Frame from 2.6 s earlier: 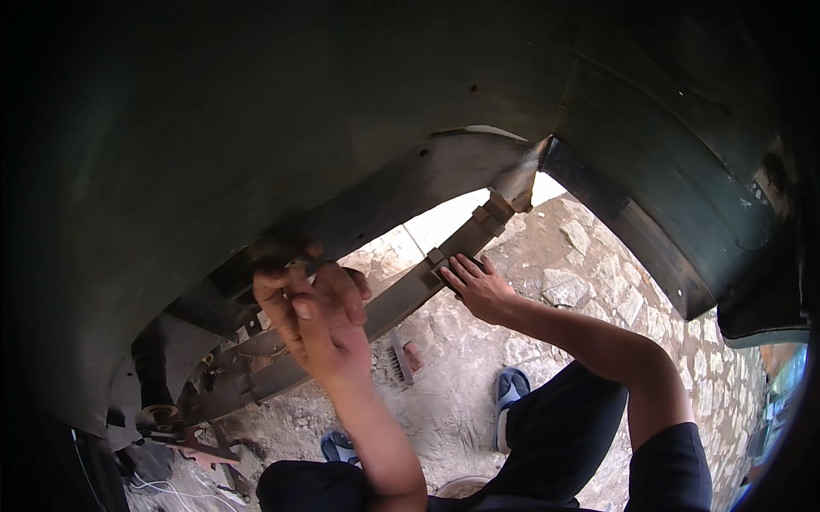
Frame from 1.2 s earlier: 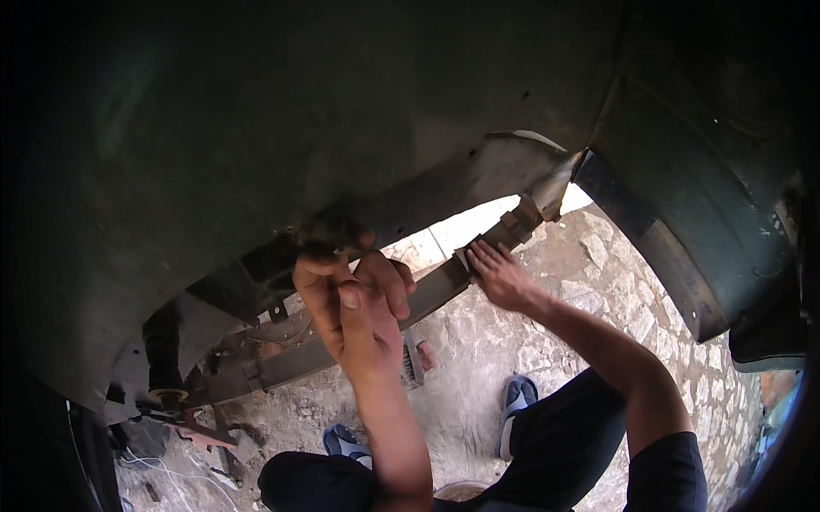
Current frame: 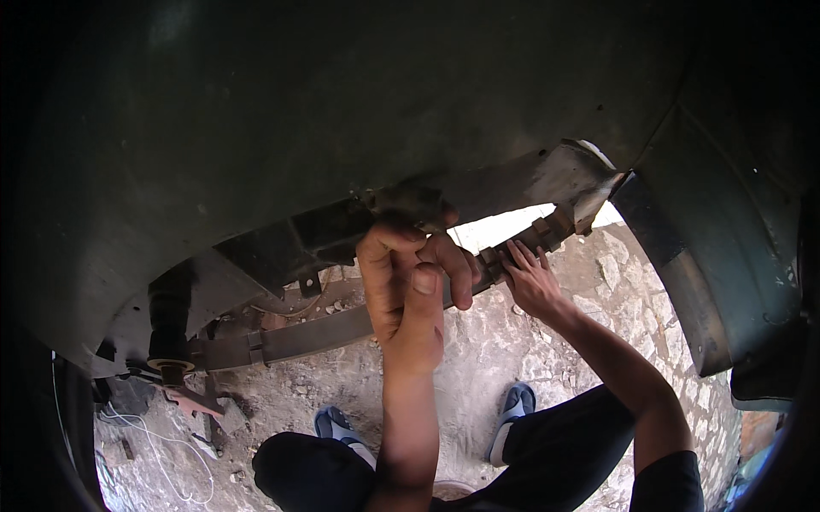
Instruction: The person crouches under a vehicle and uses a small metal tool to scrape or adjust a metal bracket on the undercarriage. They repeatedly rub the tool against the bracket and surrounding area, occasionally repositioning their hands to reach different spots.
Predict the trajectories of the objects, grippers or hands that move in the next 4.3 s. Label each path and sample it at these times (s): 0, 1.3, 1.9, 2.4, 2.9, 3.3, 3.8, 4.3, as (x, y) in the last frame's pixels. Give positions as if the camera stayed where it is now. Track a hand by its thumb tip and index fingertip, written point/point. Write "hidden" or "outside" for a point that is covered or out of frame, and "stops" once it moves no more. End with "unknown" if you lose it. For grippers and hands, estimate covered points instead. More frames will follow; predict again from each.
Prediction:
left hand: (426, 278)/(414, 231) (398, 287)/(393, 232) (437, 259)/(432, 217) (419, 275)/(420, 219) (441, 272)/(433, 219) (454, 274)/(454, 214) (416, 276)/(423, 214) (393, 272)/(386, 195)
right hand: (504, 275)/(504, 253) (509, 282)/(505, 256) (518, 243)/(512, 238) (495, 271)/(490, 244) (510, 273)/(508, 247) (515, 267)/(510, 243) (514, 274)/(506, 248) (509, 279)/(505, 255)

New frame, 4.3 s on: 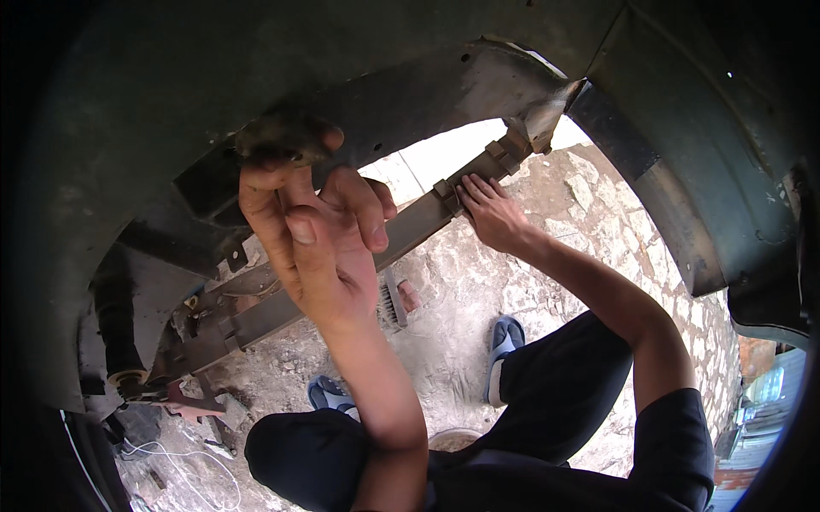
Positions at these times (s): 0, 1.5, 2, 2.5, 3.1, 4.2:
small dark abrasive scraping pad: (470, 193) (482, 170) (481, 171) (479, 172) (465, 180) hidden
left hand: (282, 225)/(270, 141) (317, 226)/(306, 140) (324, 221)/(311, 129) (320, 228)/(308, 138) (311, 234)/(311, 149) (421, 171)/(379, 120)
right hand: (469, 210)/(461, 185) (480, 180)/(477, 176) (467, 207)/(461, 185) (466, 191)/(461, 167) (463, 199)/(457, 173) (484, 189)/(473, 166)

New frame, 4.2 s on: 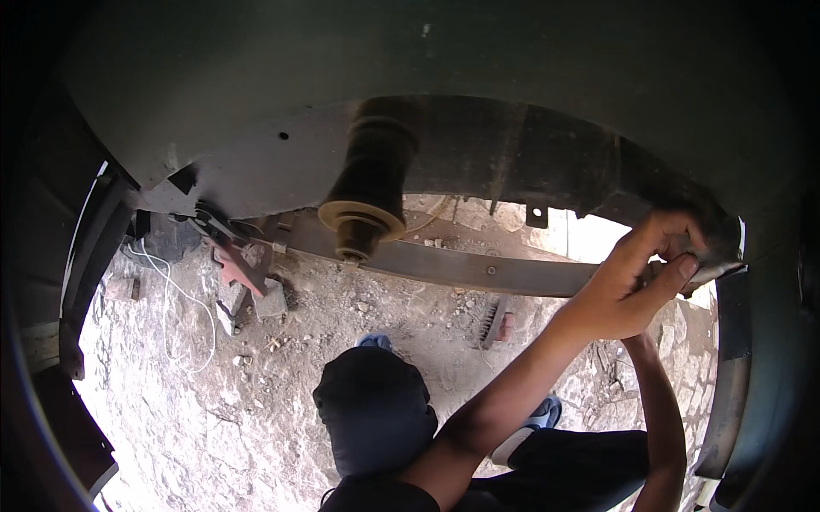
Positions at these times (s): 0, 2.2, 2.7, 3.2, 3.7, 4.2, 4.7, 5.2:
left hand: (691, 272)/(696, 227) (665, 248)/(682, 233) (682, 256)/(706, 256) (660, 235)/(693, 222) (624, 249)/(668, 199) (669, 259)/(670, 201) (665, 256)/(662, 195) (646, 246)/(658, 182)
right hand: (623, 289)/(626, 265) (596, 292)/(606, 274) (599, 286)/(608, 263) (602, 279)/(612, 258) (596, 288)/(604, 271) (608, 292)/(618, 268) stops

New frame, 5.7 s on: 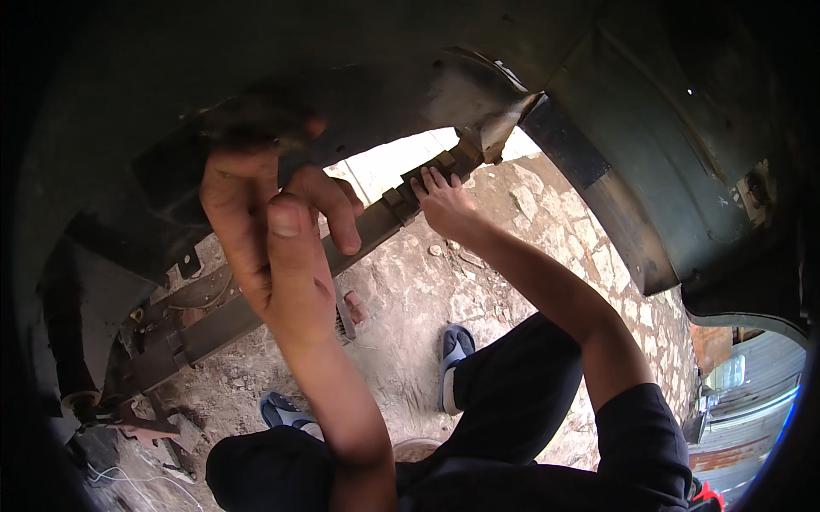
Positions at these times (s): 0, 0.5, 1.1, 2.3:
small dark abrasive scraping pad: (429, 179) (422, 186) (421, 180) (417, 197)
left hand: (284, 206)/(255, 127) (224, 207)/(218, 141) (205, 201)/(207, 145) (206, 195)/(197, 146)
right hand: (431, 207)/(418, 181) (416, 216)/(408, 187) (415, 205)/(406, 183) (420, 223)/(403, 200)

